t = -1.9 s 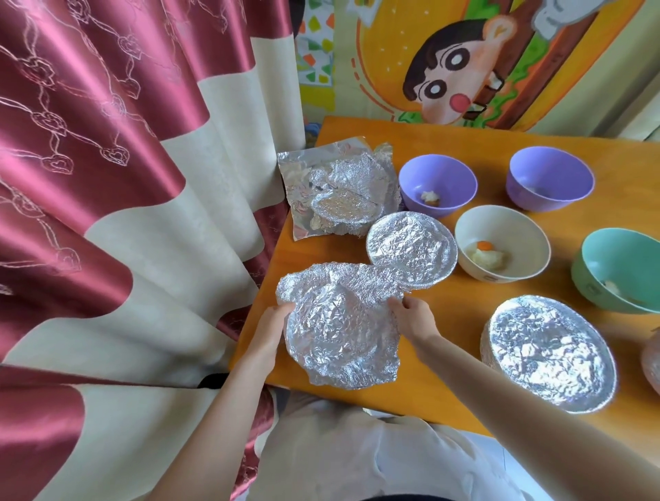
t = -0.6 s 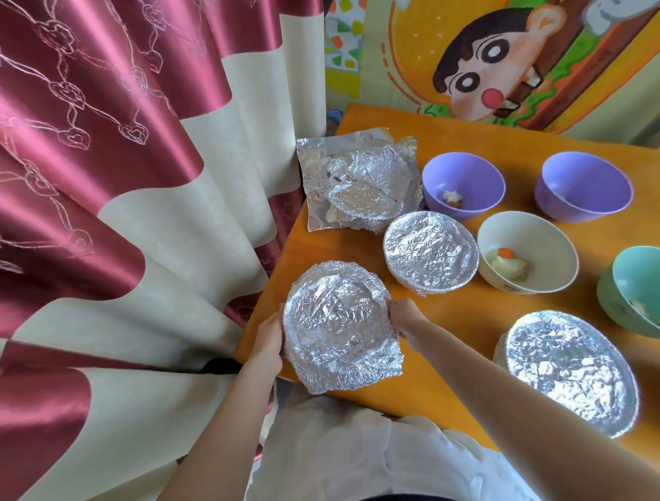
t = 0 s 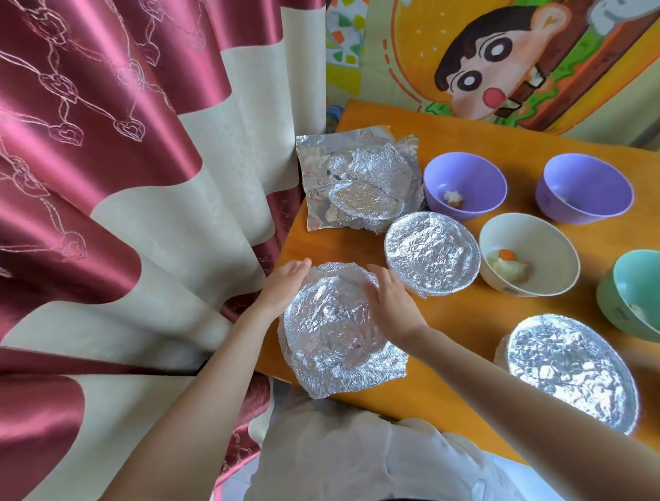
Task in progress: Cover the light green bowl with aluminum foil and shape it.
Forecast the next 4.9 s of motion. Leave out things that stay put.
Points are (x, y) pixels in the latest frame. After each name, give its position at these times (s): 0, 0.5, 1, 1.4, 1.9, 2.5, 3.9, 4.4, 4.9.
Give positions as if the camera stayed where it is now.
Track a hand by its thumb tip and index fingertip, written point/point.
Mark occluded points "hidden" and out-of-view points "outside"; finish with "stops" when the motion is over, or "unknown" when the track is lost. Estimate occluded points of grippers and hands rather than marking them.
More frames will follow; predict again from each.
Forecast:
bowl covered with aluminum foil sheet: (336, 327) (335, 333) (342, 326) (355, 327) (357, 333) (354, 327) (353, 327) stops
left hand: (310, 256)/(314, 264) (310, 273)/(318, 284) (283, 298)/(283, 309) (296, 299)/(307, 305) (297, 308)/(312, 314) (294, 322)/(307, 329) (294, 302)/(308, 318) (306, 294)/(310, 307) (283, 306)/(291, 298)
right hand: (366, 279)/(369, 262) (355, 275)/(356, 281) (389, 285)/(396, 291) (403, 304)/(418, 324) (411, 315)/(414, 341) (405, 297)/(402, 319) (416, 315)/(409, 331) (400, 315)/(394, 332) (412, 310)/(409, 318)

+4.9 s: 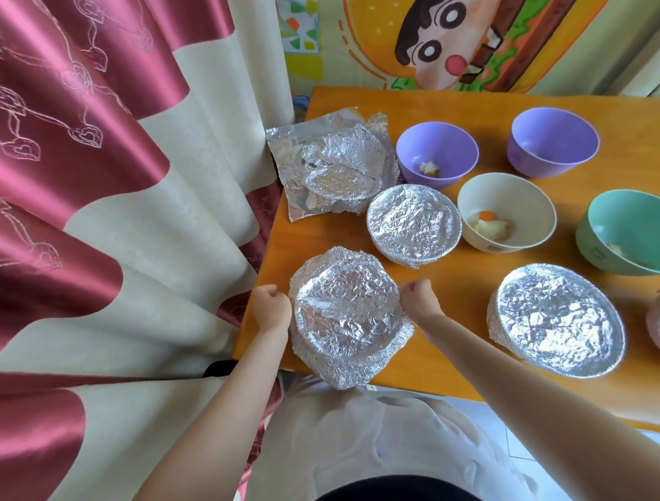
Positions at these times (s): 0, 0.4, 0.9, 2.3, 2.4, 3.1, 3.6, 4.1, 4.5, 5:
bowl covered with aluminum foil sheet: (346, 312) (347, 321) (345, 313) (351, 325) (350, 326) (353, 329) (354, 324) (352, 308) (357, 308) (360, 315)
left hand: (276, 298)/(283, 289) (358, 300)/(368, 284) (328, 275)/(334, 252) (315, 273)/(330, 286) (315, 274)/(329, 288) (320, 289)/(324, 272) (331, 290)/(322, 259) (311, 300)/(306, 284) (306, 296)/(304, 284) (354, 286)/(342, 254)
right hand: (403, 281)/(401, 291) (371, 288)/(362, 259) (373, 282)/(370, 256) (385, 271)/(393, 272) (386, 271)/(394, 272) (358, 298)/(345, 278) (355, 285)/(358, 262) (389, 272)/(383, 261) (401, 276)/(389, 275) (363, 284)/(349, 257)

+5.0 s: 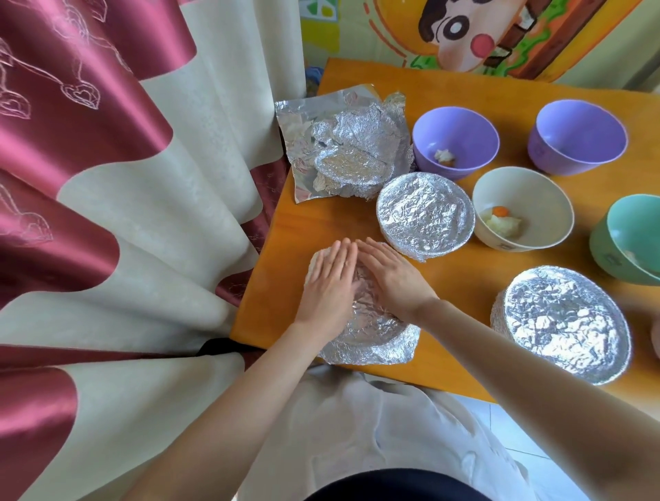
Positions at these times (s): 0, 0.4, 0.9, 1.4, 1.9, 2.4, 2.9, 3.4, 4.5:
bowl covered with aluminum foil sheet: (363, 305) (359, 302) (361, 302) (339, 280) (340, 277) (340, 278) (344, 283) (347, 283) (343, 297)
left hand: (359, 275)/(349, 242) (316, 269)/(318, 267) (313, 272)/(313, 259) (296, 288)/(268, 267) (292, 258)/(292, 242) (286, 265)/(287, 252) (289, 286)/(287, 270) (292, 261)/(293, 245) (292, 270)/(301, 251)
right hand: (368, 274)/(355, 245) (389, 258)/(385, 276) (387, 255)/(383, 272) (382, 262)/(392, 244) (388, 252)/(376, 263) (386, 250)/(375, 267) (399, 267)/(384, 274) (401, 269)/(402, 252) (380, 254)/(369, 268)

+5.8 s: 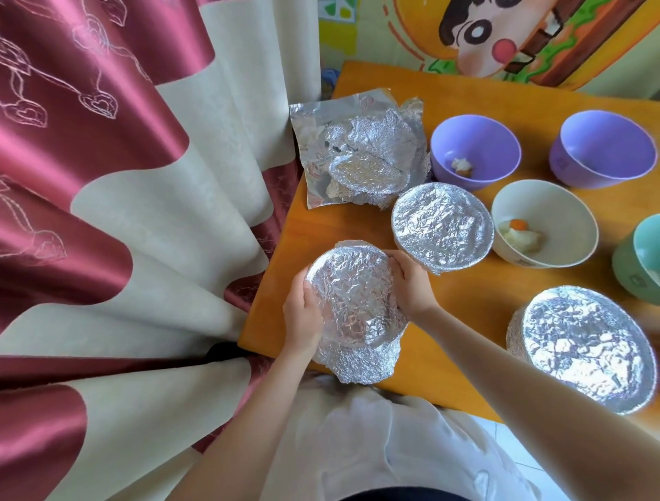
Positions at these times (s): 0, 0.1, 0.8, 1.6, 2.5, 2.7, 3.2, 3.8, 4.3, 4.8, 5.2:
bowl covered with aluminum foil sheet: (356, 300) (356, 298) (361, 302) (380, 343) (394, 343) (394, 344) (393, 344) (396, 341) (404, 345) (383, 329) (376, 343)
left hand: (303, 278)/(308, 262) (306, 272)/(307, 255) (312, 298)/(307, 277) (343, 299)/(350, 288) (376, 282)/(379, 296) (372, 285)/(373, 300) (367, 286)/(372, 289) (374, 280)/(375, 292) (386, 282)/(385, 291) (345, 281)/(360, 265) (359, 280)/(370, 275)
right hand: (393, 256)/(381, 253) (397, 256)/(385, 252) (418, 290)/(408, 274) (421, 303)/(426, 325) (406, 277)/(392, 279) (405, 279)/(412, 302) (399, 275)/(417, 298) (407, 258)/(410, 299) (411, 256)/(424, 301) (407, 267)/(396, 271) (394, 284)/(397, 307)

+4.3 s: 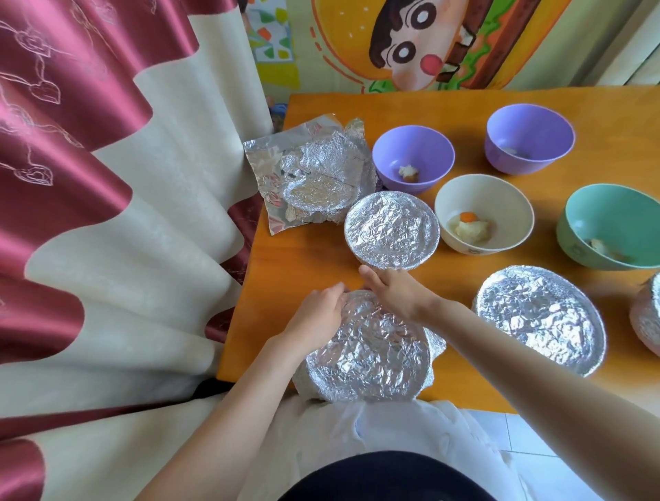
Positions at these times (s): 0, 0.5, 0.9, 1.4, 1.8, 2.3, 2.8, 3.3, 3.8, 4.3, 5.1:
bowl covered with aluminum foil sheet: (367, 348) (350, 337) (344, 351) (351, 355) (353, 353) (334, 332) (342, 350) (348, 351) (357, 347) (338, 339) (330, 348)
left hand: (342, 291)/(345, 300) (307, 297)/(320, 279) (319, 294)/(331, 288) (323, 302)/(334, 296) (327, 298)/(338, 299) (293, 291)/(294, 271) (310, 296)/(320, 288) (322, 296)/(332, 296) (336, 286)/(348, 286) (309, 285)/(317, 281) (310, 291)/(320, 290)
right hand: (358, 263)/(380, 304) (361, 274)/(354, 279) (353, 292)/(358, 313) (341, 284)/(350, 309) (333, 274)/(349, 302) (344, 265)/(356, 289) (342, 283)/(359, 308) (343, 271)/(352, 308) (334, 255)/(349, 296) (343, 265)/(358, 293) (339, 290)/(329, 303)

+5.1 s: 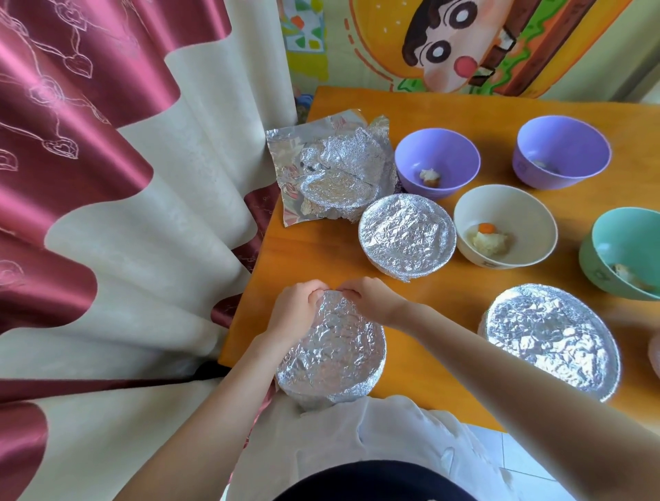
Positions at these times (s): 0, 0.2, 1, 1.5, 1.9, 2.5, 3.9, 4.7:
bowl covered with aluminum foil sheet: (332, 346) (335, 351) (338, 351) (334, 347) (339, 343) (349, 358) (357, 371) (319, 359)
left hand: (318, 287)/(329, 288) (321, 291)/(330, 293) (328, 290)/(335, 294) (326, 289)/(331, 291) (303, 293)/(311, 283) (319, 302)/(331, 300) (345, 309)/(355, 306) (299, 296)/(309, 295)
right hand: (347, 289)/(336, 301) (345, 292)/(352, 305) (331, 260)/(333, 303) (328, 256)/(321, 296) (345, 279)/(335, 284) (347, 289)/(365, 302) (354, 278)/(353, 313) (341, 282)/(338, 313)

